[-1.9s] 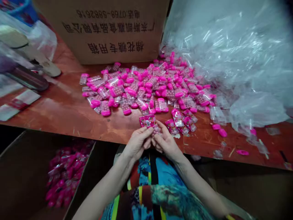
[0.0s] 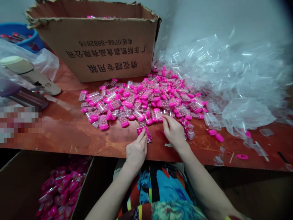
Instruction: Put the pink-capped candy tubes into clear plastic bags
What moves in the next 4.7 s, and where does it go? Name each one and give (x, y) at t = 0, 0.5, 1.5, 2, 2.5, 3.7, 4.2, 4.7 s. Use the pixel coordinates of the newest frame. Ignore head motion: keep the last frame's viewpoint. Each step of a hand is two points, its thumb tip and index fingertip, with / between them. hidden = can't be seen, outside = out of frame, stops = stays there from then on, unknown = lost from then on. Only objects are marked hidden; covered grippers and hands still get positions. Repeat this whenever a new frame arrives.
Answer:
pink-capped candy tube: (157, 116) (158, 120) (156, 132) (160, 132) (159, 134) (157, 138) (158, 138) (167, 145)
left hand: (146, 141)/(149, 136) (142, 137)/(145, 131) (148, 136)/(145, 143) (141, 135)/(139, 143) (151, 135)/(148, 144) (148, 133)/(147, 140) stops
right hand: (163, 120)/(159, 116) (153, 124)/(154, 123) (148, 134)/(151, 129) (149, 134)/(152, 126) (151, 137)/(152, 128) (157, 137)/(156, 129) (157, 137)/(157, 130) (167, 148)/(168, 134)

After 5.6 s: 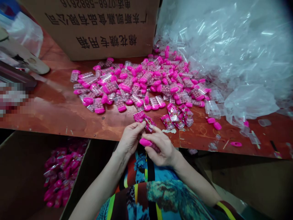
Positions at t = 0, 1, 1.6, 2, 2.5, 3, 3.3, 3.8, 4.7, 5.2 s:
pink-capped candy tube: (149, 144) (155, 129) (155, 131) (151, 124) (149, 124) (151, 126) (172, 115) hidden hidden hidden
pink printed plastic sleeve: (148, 123) (146, 120) (148, 122) (148, 121) (147, 123) (150, 125) (172, 116) hidden hidden hidden
pink printed plastic sleeve: hidden hidden hidden (139, 118) (139, 118) (139, 118) (141, 119) (140, 117) (142, 117) (135, 112)
left hand: (147, 122)/(144, 131) (146, 120)/(144, 128) (152, 124)/(149, 132) (154, 126)/(150, 135) (156, 129)/(154, 140) (153, 125)/(154, 139) (136, 119)/(138, 128) (143, 120)/(141, 126) (149, 119)/(145, 127) (133, 112)/(129, 118)
right hand: (147, 148)/(142, 135) (155, 127)/(156, 118) (148, 137)/(153, 119) (152, 132)/(152, 119) (156, 129)/(153, 120) (158, 131)/(156, 125) (163, 124)/(168, 112) (147, 118)/(150, 123) (152, 118)/(153, 128) (165, 104)/(157, 100)

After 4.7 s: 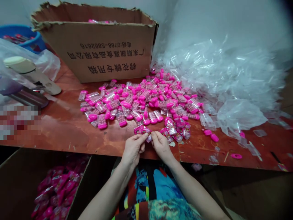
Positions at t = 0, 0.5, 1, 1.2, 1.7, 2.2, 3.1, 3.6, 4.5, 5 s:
pink-capped candy tube: (158, 116) (158, 114) (157, 118) (157, 117) (155, 118) (151, 120) (149, 131) (145, 133) (146, 135) (145, 137)
pink printed plastic sleeve: (142, 131) (136, 126) (135, 127) (136, 128) (137, 126) (136, 125) (140, 126) (138, 125) (140, 127) (138, 130)
left hand: (149, 133)/(146, 140) (134, 127)/(130, 132) (134, 126)/(133, 132) (135, 127)/(134, 132) (137, 125)/(134, 130) (135, 123)/(132, 129) (147, 129)/(148, 135) (145, 128)/(145, 138) (146, 129)/(147, 139) (144, 133)/(151, 138)
right hand: (152, 132)/(153, 141) (163, 118)/(156, 114) (160, 122)/(153, 117) (163, 121)/(153, 115) (160, 118)/(152, 115) (151, 119)/(147, 118) (146, 133)/(147, 123) (147, 138)/(147, 126) (147, 141)/(149, 127) (148, 140)/(146, 129)

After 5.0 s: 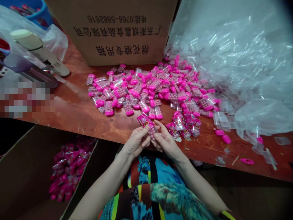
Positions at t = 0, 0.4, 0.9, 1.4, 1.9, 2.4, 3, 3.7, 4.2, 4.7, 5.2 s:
pink-capped candy tube: (152, 130) (153, 129) (155, 127) (169, 126) hidden hidden hidden hidden hidden hidden hidden
pink printed plastic sleeve: (145, 121) (148, 123) (153, 126) (169, 127) hidden hidden hidden hidden hidden hidden hidden
pink-capped candy tube: (158, 112) (158, 112) (158, 112) (158, 112) (159, 112) (157, 115) (162, 121) (162, 121) (162, 118) (158, 124) (155, 126)
left hand: (151, 125)/(158, 131) (156, 129)/(158, 139) (158, 129)/(158, 140) (157, 131)/(159, 139) (153, 132)/(155, 130) (143, 126)/(146, 122) (155, 128)/(157, 124) (153, 123)/(150, 130) (149, 120)/(145, 130) (145, 116)/(142, 124) (144, 117)/(142, 126)
right hand: (155, 133)/(153, 122) (157, 133)/(155, 120) (157, 135)/(156, 121) (171, 132)/(172, 121) (165, 122)/(159, 115) (159, 119)/(159, 117) (157, 122)/(159, 120) (153, 124)/(156, 121) (159, 118)/(157, 119) (152, 129)/(154, 127) (152, 130)/(152, 125)

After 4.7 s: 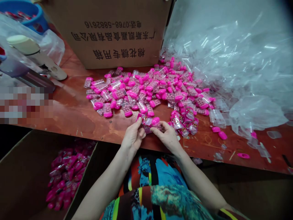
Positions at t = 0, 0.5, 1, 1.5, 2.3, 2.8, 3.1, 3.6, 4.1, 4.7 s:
pink-capped candy tube: (157, 123) (154, 125) (157, 125) (154, 128) (152, 126) (174, 120) hidden hidden hidden hidden
pink printed plastic sleeve: (145, 120) (145, 119) (146, 121) (144, 118) (148, 123) (175, 121) hidden hidden hidden hidden
pink-capped candy tube: (150, 110) (150, 110) (150, 110) (150, 110) (150, 110) (150, 110) (149, 109) (150, 119) (162, 117) (161, 120)
left hand: (144, 116)/(140, 124) (143, 116)/(141, 125) (145, 118)/(144, 126) (150, 121)/(151, 128) (154, 124)/(156, 134) (147, 127)/(149, 123) (147, 129)/(149, 124) (139, 125)/(140, 120) (148, 126)/(144, 118) (148, 121)/(145, 130)
right hand: (151, 129)/(153, 127) (151, 129)/(151, 125) (152, 129)/(155, 119) (149, 134)/(154, 120) (155, 131)/(154, 120) (172, 126)/(174, 117) (150, 108)/(151, 106) (154, 121)/(152, 117) (152, 119)/(156, 117) (150, 122)/(153, 118)

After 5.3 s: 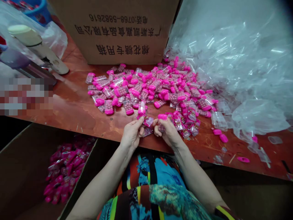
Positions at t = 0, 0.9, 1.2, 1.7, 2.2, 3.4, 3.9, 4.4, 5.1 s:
pink-capped candy tube: (162, 122) (156, 128) (156, 129) (155, 132) (153, 128) (153, 129) (160, 125) (168, 121) (156, 125)
left hand: (146, 116)/(142, 126) (155, 123)/(152, 135) (155, 124)/(152, 131) (154, 127)/(152, 135) (154, 126)/(152, 136) (152, 125)/(154, 133) (147, 124)/(152, 130) (150, 123)/(157, 129) (155, 128)/(157, 138)
right hand: (157, 119)/(158, 120) (151, 130)/(151, 119) (152, 132)/(155, 117) (155, 130)/(152, 120) (151, 132)/(151, 120) (154, 134)/(153, 122) (162, 129)/(158, 122) (161, 127)/(164, 120) (158, 131)/(153, 120)

